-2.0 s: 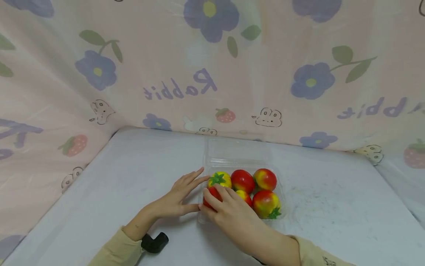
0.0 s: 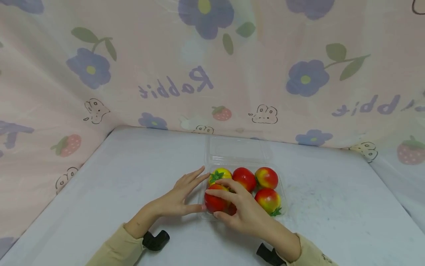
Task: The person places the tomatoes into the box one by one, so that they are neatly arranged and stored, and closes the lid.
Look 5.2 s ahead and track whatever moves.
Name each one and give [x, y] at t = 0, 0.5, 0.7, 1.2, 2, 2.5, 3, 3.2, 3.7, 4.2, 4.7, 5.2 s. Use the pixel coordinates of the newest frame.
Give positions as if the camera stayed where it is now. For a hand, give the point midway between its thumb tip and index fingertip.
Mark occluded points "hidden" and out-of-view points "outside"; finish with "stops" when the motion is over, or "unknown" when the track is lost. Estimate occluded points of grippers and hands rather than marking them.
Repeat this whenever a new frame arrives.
right hand: [211, 206] [214, 204] [217, 199] [216, 203] [222, 203] [244, 194] [252, 188] [257, 185] [265, 177] [272, 170] [275, 164] [276, 158]

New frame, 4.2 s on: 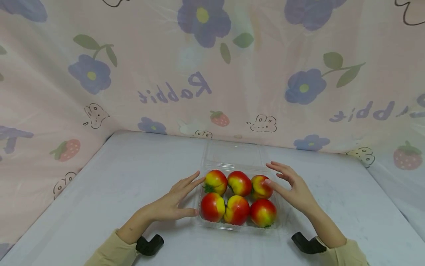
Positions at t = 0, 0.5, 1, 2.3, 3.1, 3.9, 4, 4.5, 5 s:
right hand: [270, 174] [273, 168] [274, 162] [271, 158] [276, 152] [277, 147] [278, 145] [284, 142] [291, 147]

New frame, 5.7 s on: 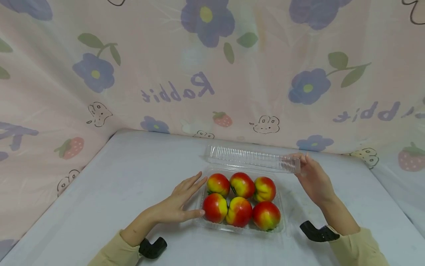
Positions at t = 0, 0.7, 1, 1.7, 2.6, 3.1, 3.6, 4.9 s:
clear plastic box with hinged lid: [243, 190] [244, 194] [244, 194] [244, 194] [243, 196] [243, 197] stops
left hand: [207, 197] [207, 197] [202, 186] [205, 160] [213, 173] [212, 180] [212, 188] [206, 199]
right hand: [298, 159] [295, 169] [294, 172] [294, 175] [293, 181] [288, 190] [287, 196] [291, 206]

